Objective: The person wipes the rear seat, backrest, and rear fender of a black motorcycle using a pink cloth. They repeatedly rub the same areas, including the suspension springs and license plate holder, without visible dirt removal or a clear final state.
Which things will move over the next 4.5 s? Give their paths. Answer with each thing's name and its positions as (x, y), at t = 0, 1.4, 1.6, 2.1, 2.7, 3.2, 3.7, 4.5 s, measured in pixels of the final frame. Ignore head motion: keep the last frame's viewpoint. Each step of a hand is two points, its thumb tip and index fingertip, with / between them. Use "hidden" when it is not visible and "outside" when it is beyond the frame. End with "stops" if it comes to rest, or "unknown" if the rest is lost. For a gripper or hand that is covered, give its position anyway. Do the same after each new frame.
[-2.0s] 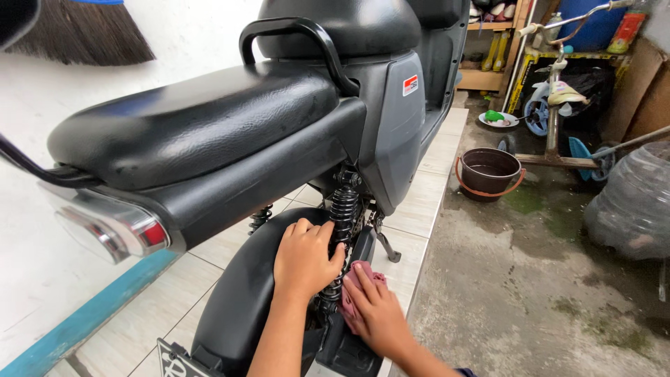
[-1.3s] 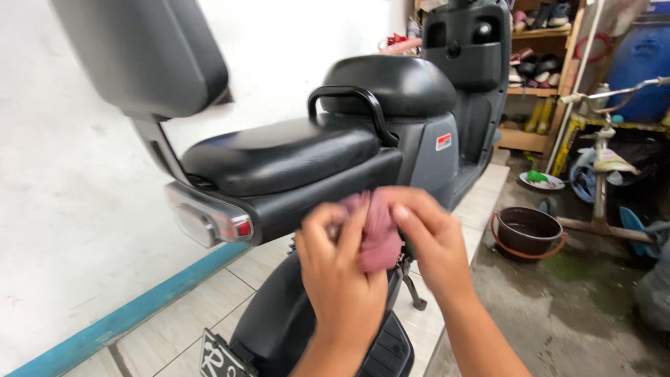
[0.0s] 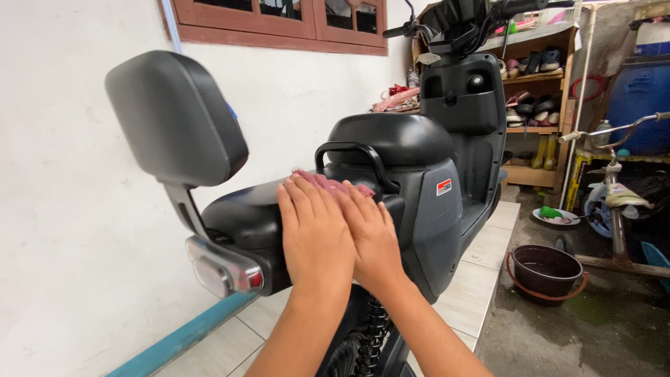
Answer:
pink cloth: (333, 191) (252, 272) (249, 313) (188, 238) (210, 253) (221, 262) (184, 238) (303, 303)
left hand: (336, 215)/(314, 181) (268, 306)/(231, 286) (325, 348)/(241, 323) (189, 254)/(153, 228) (214, 266)/(197, 242) (216, 276)/(211, 238) (176, 237)/(172, 215) (316, 313)/(307, 286)
right hand: (335, 226)/(339, 191) (265, 286)/(247, 255) (258, 321)/(259, 295) (308, 147)/(292, 162) (278, 158)/(282, 172) stops

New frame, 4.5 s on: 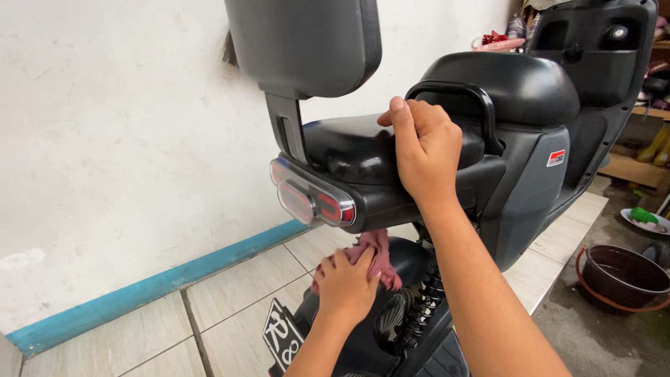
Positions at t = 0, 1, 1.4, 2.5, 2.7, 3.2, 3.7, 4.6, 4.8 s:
pink cloth: (364, 262) (370, 265) (381, 262) (377, 290) (378, 273) (369, 340) (382, 348) (487, 359) (458, 344)
left hand: (376, 275)/(371, 246) (390, 269)/(377, 250) (395, 283)/(400, 261) (390, 320)/(399, 285) (400, 309)/(405, 271) (388, 373)/(386, 342) outside/(401, 344) (432, 355)/(430, 334) (411, 358)/(407, 327)
right hand: (396, 100)/(386, 121) (383, 125)/(381, 131) (386, 146)/(378, 132) (470, 282)/(466, 265) (465, 298)/(463, 281) (458, 286)/(458, 273) (458, 315)/(450, 308) (487, 360)/(480, 335) (449, 360)/(460, 335)

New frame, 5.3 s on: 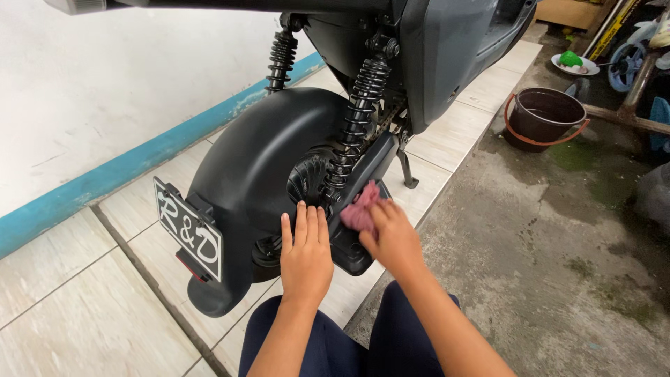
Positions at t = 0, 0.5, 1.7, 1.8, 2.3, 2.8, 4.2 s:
pink cloth: (362, 210) (360, 230) (378, 172) (371, 174) (360, 164) (332, 182) (358, 168)
left hand: (320, 240)/(317, 208) (320, 238)/(316, 208) (318, 234)/(317, 198) (318, 234)/(317, 197) (318, 236)/(316, 202) (320, 238)/(320, 221) (327, 216)/(328, 194)
right hand: (363, 233)/(368, 205) (366, 254)/(370, 224) (366, 200)/(369, 158) (360, 211)/(357, 171) (364, 184)/(366, 137) (337, 209)/(327, 185) (359, 172)/(354, 147)

